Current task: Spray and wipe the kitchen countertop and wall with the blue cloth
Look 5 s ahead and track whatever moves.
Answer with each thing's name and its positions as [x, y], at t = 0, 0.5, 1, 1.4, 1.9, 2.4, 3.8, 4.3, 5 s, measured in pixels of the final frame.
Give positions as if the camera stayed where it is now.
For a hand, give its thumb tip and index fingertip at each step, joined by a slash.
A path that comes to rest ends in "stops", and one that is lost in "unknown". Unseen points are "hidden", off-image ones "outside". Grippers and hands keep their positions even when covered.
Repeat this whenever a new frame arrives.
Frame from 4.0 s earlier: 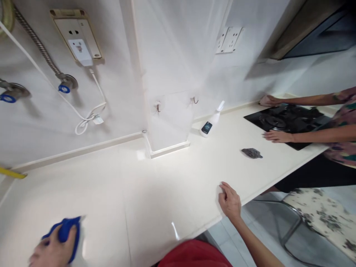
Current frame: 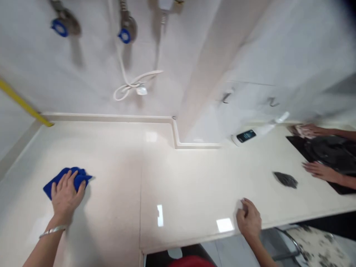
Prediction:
blue cloth: [67, 182] [159, 186] [227, 196] [229, 198] [255, 201] [293, 205] [239, 159] [223, 132] [229, 142]
left hand: [84, 180]/[76, 172] [168, 196]/[170, 181] [234, 214]/[242, 200] [174, 172]/[170, 159] [169, 171]/[161, 157] [170, 170]/[161, 157] [167, 168]/[156, 158] unknown
right hand: [242, 209]/[241, 200] [244, 208]/[242, 198] [245, 206]/[242, 196] [220, 200]/[223, 184] [238, 201]/[245, 188] [280, 194]/[290, 193] [231, 159]/[232, 151] [219, 130]/[216, 126] [222, 143]/[221, 136]

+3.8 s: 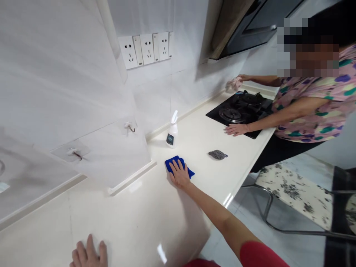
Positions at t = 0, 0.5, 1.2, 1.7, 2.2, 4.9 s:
blue cloth: [177, 168] [157, 149] [164, 157] [157, 190] [103, 258] [105, 229]
right hand: [171, 173]/[170, 164] [151, 151]/[150, 146] [158, 162]/[157, 155] [147, 199]/[148, 184] outside [193, 226]/[189, 221]

